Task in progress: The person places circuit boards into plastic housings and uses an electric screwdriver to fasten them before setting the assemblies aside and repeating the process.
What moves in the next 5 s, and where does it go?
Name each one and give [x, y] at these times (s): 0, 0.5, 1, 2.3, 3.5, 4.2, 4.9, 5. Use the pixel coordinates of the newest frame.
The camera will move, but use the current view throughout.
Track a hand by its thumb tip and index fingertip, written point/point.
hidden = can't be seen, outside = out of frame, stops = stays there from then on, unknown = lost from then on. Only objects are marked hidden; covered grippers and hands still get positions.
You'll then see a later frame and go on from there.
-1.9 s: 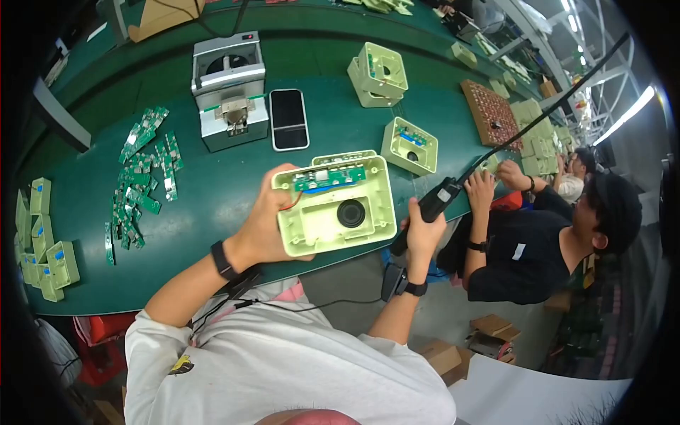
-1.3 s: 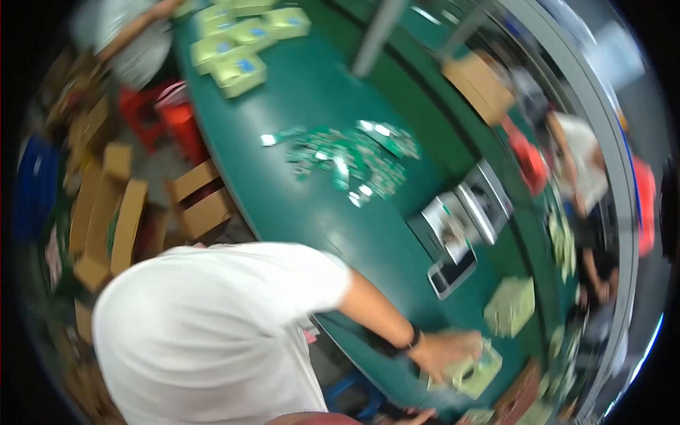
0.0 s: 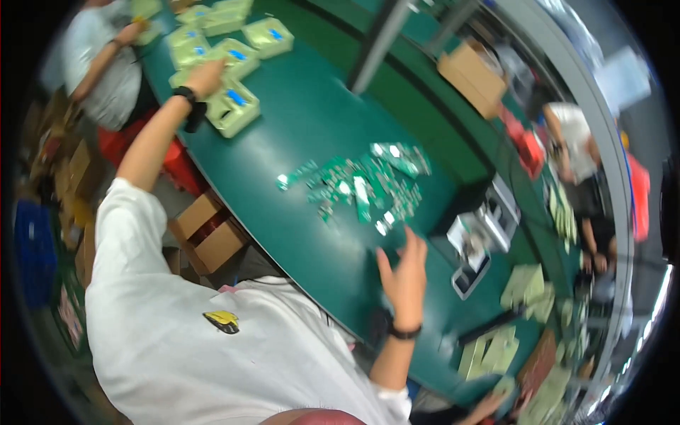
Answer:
light green plastic housing: [234, 60] [223, 65] [283, 164] [403, 270] [403, 261] [413, 262] stops
light green plastic housing: [189, 83] [180, 85] [220, 183] [370, 304] stops
light green plastic housing: [232, 108] [218, 111] [290, 258] [424, 337] [424, 337] [424, 337] [421, 337] [416, 336]
green circuit board: hidden [390, 218] [380, 218] [411, 249] [417, 245] [425, 254] stops
green circuit board: hidden hidden hidden hidden [399, 158] [421, 273] [432, 326] [422, 324]
left hand: [214, 78]/[223, 64] [207, 84]/[208, 75] [267, 206]/[260, 199] [396, 240]/[408, 230] [383, 179]/[385, 174] [428, 244]/[422, 245] [419, 326]/[434, 307] [400, 329]/[427, 314]
right hand: [381, 252]/[407, 229] [385, 230]/[388, 219] [388, 224]/[391, 217] [417, 266]/[419, 265] [419, 260]/[424, 260] [430, 288]/[438, 283] [436, 337]/[438, 335] [429, 337]/[427, 334]

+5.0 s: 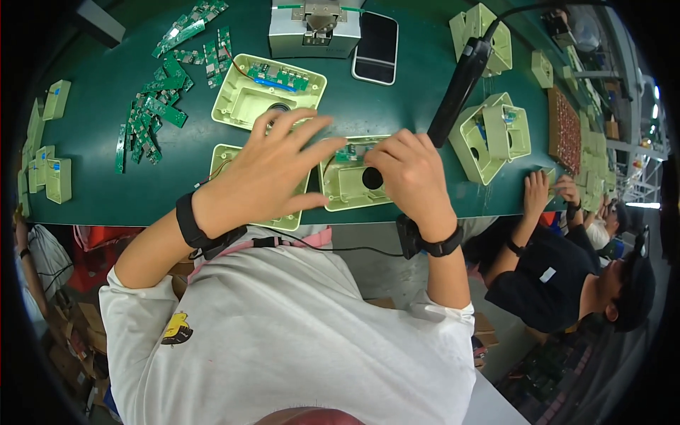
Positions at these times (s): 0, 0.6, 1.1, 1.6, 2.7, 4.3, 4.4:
light green plastic housing: [361, 173] [358, 172] [361, 164] [356, 166] [350, 164] stops
green circuit board: [356, 153] [350, 148] [353, 140] stops
green circuit board: hidden hidden hidden [168, 83] [244, 170] [258, 161] [257, 160]
left hand: [322, 183]/[335, 139] [321, 201]/[329, 157] [319, 198]/[336, 159] [167, 86]/[171, 67] [230, 174]/[229, 166] [226, 184]/[244, 161] [226, 184]/[244, 160]
right hand: [381, 162]/[373, 160] [377, 154]/[368, 150] [375, 146]/[373, 140] [376, 140]/[371, 131] [274, 185]/[260, 171] [283, 174]/[285, 173] [283, 173]/[285, 173]

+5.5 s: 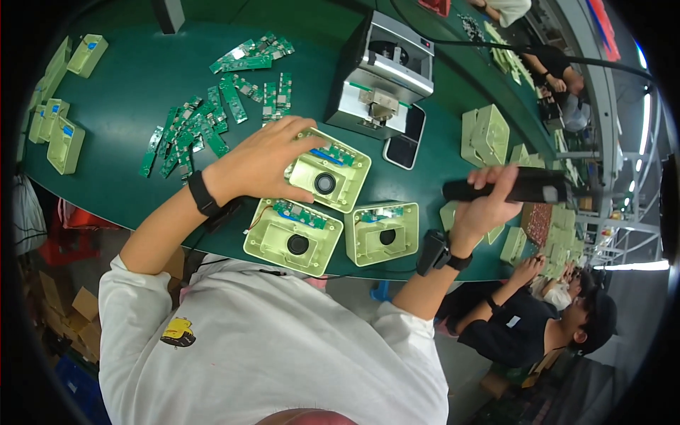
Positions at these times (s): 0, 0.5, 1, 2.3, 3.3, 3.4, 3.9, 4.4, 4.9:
black electric screwdriver: [506, 186] [469, 99] [438, 156] [439, 129] [468, 112] [469, 114] [422, 241] [407, 234] [470, 124]
left hand: [307, 196]/[324, 143] [315, 202]/[326, 148] [316, 203]/[325, 149] [311, 199]/[320, 120] [309, 201]/[337, 149] [309, 199]/[337, 148] [306, 192]/[328, 141] stops
right hand: [505, 166]/[498, 166] [439, 75]/[440, 76] [401, 135]/[409, 138] [408, 101]/[410, 103] [454, 82]/[455, 84] [450, 84]/[449, 85] [389, 241]/[397, 221] [363, 229]/[375, 211] [455, 87]/[452, 96]

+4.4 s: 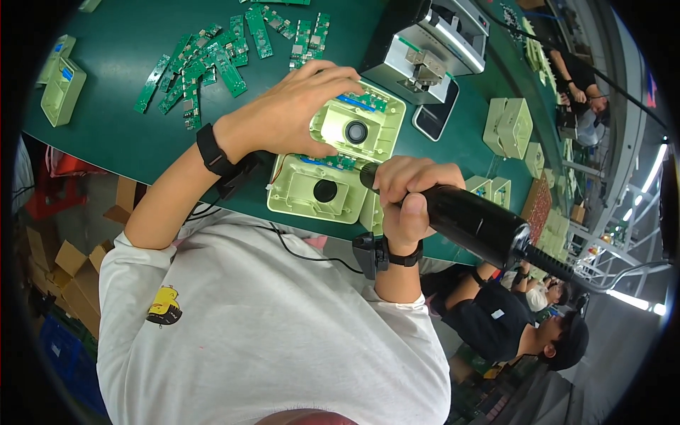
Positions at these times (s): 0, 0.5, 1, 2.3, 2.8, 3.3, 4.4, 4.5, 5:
black electric screwdriver: [448, 212] [529, 117] [336, 190] [543, 203] [508, 229] [539, 214] [544, 242] [540, 242] [547, 280]
green circuit board: [331, 161] [331, 161] [331, 161] [331, 161] [331, 161] [331, 161] [331, 161] [331, 161] [350, 172]
left hand: [325, 144]/[360, 93] [330, 143]/[360, 91] [326, 139]/[359, 90] [320, 135]/[355, 90] [319, 132]/[353, 90] [315, 138]/[350, 91] [309, 137]/[342, 112] [311, 145]/[338, 130] [309, 142]/[311, 143]
right hand: [408, 199]/[415, 181] [520, 75]/[513, 82] [348, 202]/[369, 163] [512, 181]/[504, 173] [459, 214]/[460, 203] [524, 173]/[513, 164] [496, 199]/[493, 198] [491, 198]/[489, 197] [500, 212]/[499, 212]

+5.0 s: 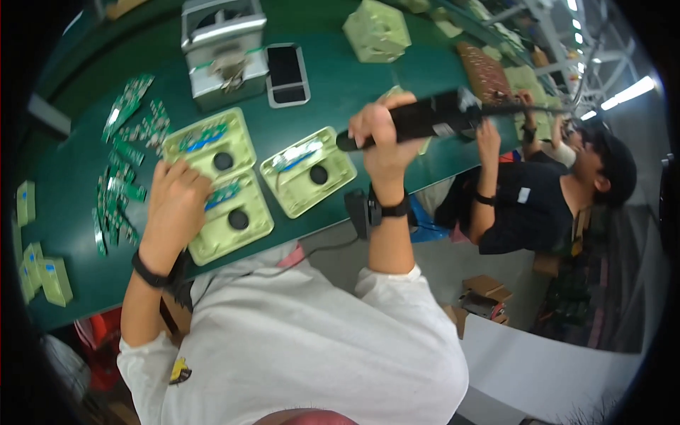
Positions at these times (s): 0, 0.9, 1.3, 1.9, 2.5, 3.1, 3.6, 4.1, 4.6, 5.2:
black electric screwdriver: [412, 120] [458, 193] [454, 180] [450, 183] hidden hidden [392, 200] stops
light green plastic housing: [210, 147] [425, 111] [427, 103] [427, 103] hidden hidden hidden hidden hidden hidden
light green plastic housing: [227, 217] [395, 150] [406, 148] hidden hidden hidden hidden hidden hidden hidden
light green plastic housing: [308, 172] [308, 172] [308, 172] [416, 146] [418, 103] [433, 98] stops
green circuit board: [202, 135] [429, 102] [431, 97] [431, 97] hidden hidden hidden hidden hidden hidden
green circuit board: [221, 194] [404, 139] [409, 135] hidden hidden hidden hidden hidden hidden hidden
light green plastic housing: [55, 280] [55, 280] [55, 280] [55, 280] [55, 280] [66, 273] [97, 288] [154, 280] [223, 236] [266, 189]
light green plastic housing: [33, 266] [33, 266] [33, 266] [33, 266] [33, 266] [42, 263] [75, 308] [107, 275] [140, 234] [196, 207]
green circuit board: hidden hidden hidden hidden hidden hidden [126, 194] [240, 147] [270, 173] [318, 136]
green circuit board: hidden hidden hidden hidden hidden hidden [138, 179] [226, 124] [256, 125] [256, 125]
left hand: [203, 194]/[202, 194] [397, 122]/[403, 122] [391, 141]/[401, 102] [382, 169]/[410, 126] [107, 147]/[106, 128] [55, 279]/[52, 280] [89, 306]/[88, 314] [145, 281]/[141, 292] [178, 248]/[171, 258] [246, 204]/[235, 203]
right hand: [382, 107]/[387, 108] [423, 179]/[421, 187] [427, 170]/[426, 176] [435, 174]/[452, 174] [392, 127]/[404, 127] [241, 130]/[247, 105] [148, 195]/[143, 175] [260, 156]/[263, 149] [302, 176]/[281, 170] [340, 156]/[337, 151]

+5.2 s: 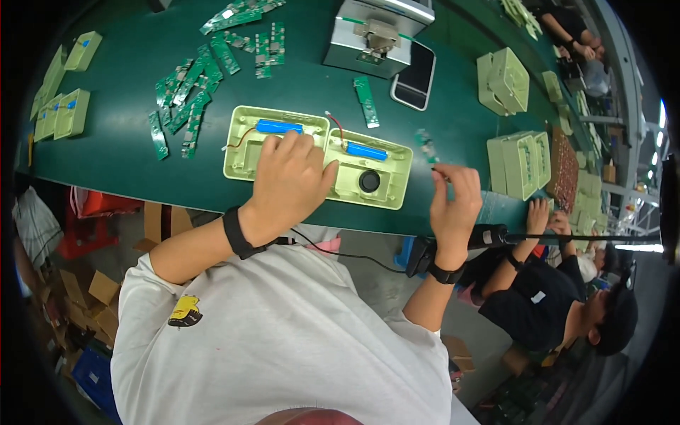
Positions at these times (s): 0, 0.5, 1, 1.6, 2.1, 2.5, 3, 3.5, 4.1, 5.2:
light green plastic housing: [368, 170] [369, 171] [371, 169] [342, 159] stops
light green plastic housing: [275, 145] [277, 148] [277, 148] [284, 161] [280, 162] [284, 161] stops
green circuit board: [428, 149] [366, 146] [367, 145] [345, 138] stops
green circuit board: [365, 101] [365, 101] [365, 101] [348, 87] [273, 134] [282, 133] [285, 137] stops
light green plastic housing: [71, 114] [71, 114] [71, 114] [71, 114] [71, 114] [71, 114] [71, 114] [71, 114] [77, 110] [86, 126]
left hand: [327, 170]/[318, 163] [331, 172]/[341, 150] [330, 177]/[351, 150] [258, 198]/[257, 118] [256, 200]/[255, 137] [257, 199]/[257, 135] [257, 196]/[255, 136] [138, 122]/[122, 86] [82, 119]/[65, 113] [103, 139]/[87, 126]
right hand: [432, 175]/[433, 170] [388, 161]/[385, 157] [383, 125]/[390, 120] [349, 103]/[357, 97] [290, 145]/[286, 143] [307, 123]/[305, 117] [368, 89]/[368, 86] [371, 90]/[372, 88] [355, 85]/[356, 82] [355, 95]/[356, 96]

